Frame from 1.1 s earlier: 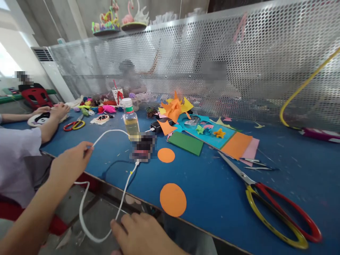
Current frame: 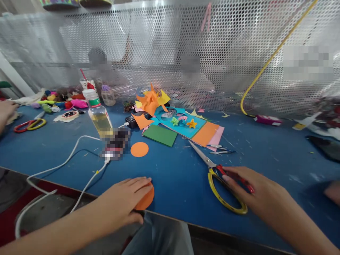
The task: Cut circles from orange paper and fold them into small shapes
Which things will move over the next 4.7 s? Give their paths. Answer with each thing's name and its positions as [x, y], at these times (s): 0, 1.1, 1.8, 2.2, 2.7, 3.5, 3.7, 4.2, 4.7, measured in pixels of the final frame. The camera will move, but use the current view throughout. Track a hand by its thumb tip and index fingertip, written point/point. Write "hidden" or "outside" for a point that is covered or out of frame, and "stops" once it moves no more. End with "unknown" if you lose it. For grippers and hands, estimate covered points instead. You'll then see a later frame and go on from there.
larger orange paper circle: [145, 196] [174, 137] [177, 140] [178, 141] [177, 140] [178, 142] [179, 142] [174, 149] [179, 142]
left hand: [145, 221]/[156, 187] [174, 134]/[174, 136] [178, 143]/[178, 144] [179, 146]/[178, 145] [178, 141]/[178, 145] [179, 143]/[179, 146] [179, 143]/[178, 147] [179, 153]/[174, 155] [181, 148]/[177, 141]
right hand: [224, 175]/[221, 169] [185, 141]/[182, 130] [182, 140]/[185, 137] [180, 141]/[183, 142] [182, 139]/[181, 139] [181, 140]/[181, 142] [181, 140]/[181, 142] [178, 148]/[178, 149] [179, 145]/[188, 133]

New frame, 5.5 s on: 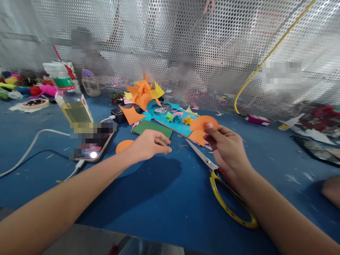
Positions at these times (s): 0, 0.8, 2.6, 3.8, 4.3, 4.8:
larger orange paper circle: [204, 126] [176, 145] [164, 171] stops
left hand: [173, 150]/[170, 145] [178, 144]/[166, 147] unknown
right hand: [203, 125]/[202, 129] [187, 143]/[184, 146] [170, 174]/[173, 179] [172, 174]/[173, 178] [174, 184]/[174, 191] [181, 183]/[180, 190]

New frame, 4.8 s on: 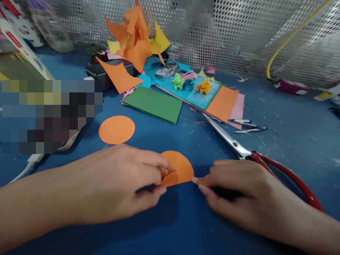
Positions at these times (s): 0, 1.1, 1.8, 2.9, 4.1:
larger orange paper circle: [177, 168] [179, 170] [178, 172] [181, 204] [192, 183]
left hand: [160, 181]/[166, 185] [166, 192]/[162, 195] [160, 175]/[169, 183] [185, 202]/[195, 172] [191, 201]/[176, 203]
right hand: [204, 186]/[202, 196] [204, 197]/[190, 193] [199, 176]/[187, 166] [235, 221]/[207, 222] [193, 183]/[194, 162]

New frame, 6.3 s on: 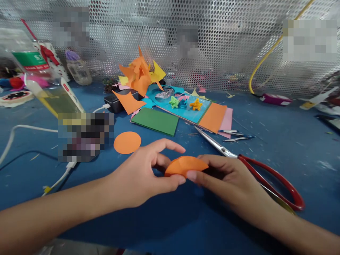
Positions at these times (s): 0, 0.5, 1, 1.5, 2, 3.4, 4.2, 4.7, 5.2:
larger orange paper circle: [185, 166] [218, 132] [190, 174] [174, 178] [174, 153] [179, 151] [179, 154] [182, 154] [182, 149]
left hand: [183, 181]/[183, 156] [173, 175]/[170, 149] [182, 176]/[182, 175] [175, 179]/[170, 178] [180, 155]/[172, 162] [180, 151]/[187, 137] [181, 150]/[187, 145] [182, 151]/[190, 141] [181, 145]/[187, 133]
right hand: [185, 175]/[187, 181] [215, 140]/[215, 148] [189, 174]/[190, 175] [182, 195]/[180, 160] [199, 148]/[188, 137] [188, 147]/[185, 148] [188, 150]/[188, 140] [188, 152]/[195, 146] [188, 145]/[185, 146]

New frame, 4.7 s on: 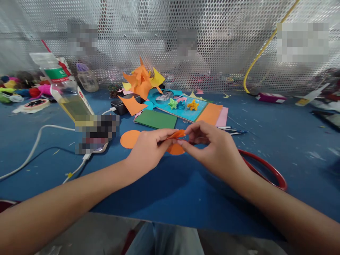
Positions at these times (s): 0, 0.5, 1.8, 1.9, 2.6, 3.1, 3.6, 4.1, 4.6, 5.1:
larger orange paper circle: [177, 142] [176, 138] [178, 148] [178, 148] [177, 153] [177, 147] [181, 139] [180, 142] stops
left hand: [176, 139]/[183, 132] [175, 134]/[180, 125] [177, 143]/[182, 145] [178, 144]/[183, 146] [174, 148]/[177, 150] [175, 140]/[187, 136] [183, 142]/[183, 135] [182, 140]/[182, 133] [181, 139]/[182, 134] [179, 137]/[181, 136]
right hand: [181, 140]/[186, 135] [181, 135]/[180, 136] [177, 139]/[179, 135] [178, 141]/[178, 135] [183, 146]/[172, 141] [181, 141]/[179, 137] [185, 135]/[183, 137] [185, 138]/[183, 142] [188, 140]/[184, 143] [183, 141]/[180, 139]

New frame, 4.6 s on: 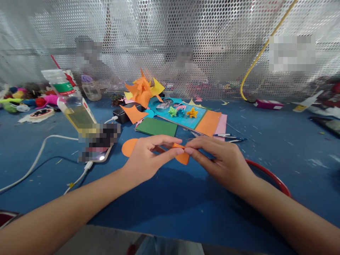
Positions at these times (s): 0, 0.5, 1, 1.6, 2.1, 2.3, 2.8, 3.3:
larger orange paper circle: [181, 154] [181, 154] [182, 151] [179, 149] [183, 156] [178, 153] [180, 148] [192, 166]
left hand: [182, 150]/[183, 145] [180, 148]/[182, 146] [177, 149]/[179, 148] [176, 150]/[178, 147] [181, 148]/[182, 149] [179, 145]/[180, 148] [178, 147]/[178, 146] [188, 157]/[189, 154]
right hand: [188, 151]/[184, 154] [183, 152]/[180, 149] [184, 149]/[179, 145] [181, 155]/[176, 148] [183, 149]/[182, 154] [179, 155]/[178, 151] [180, 152]/[181, 148] [181, 162]/[178, 157]

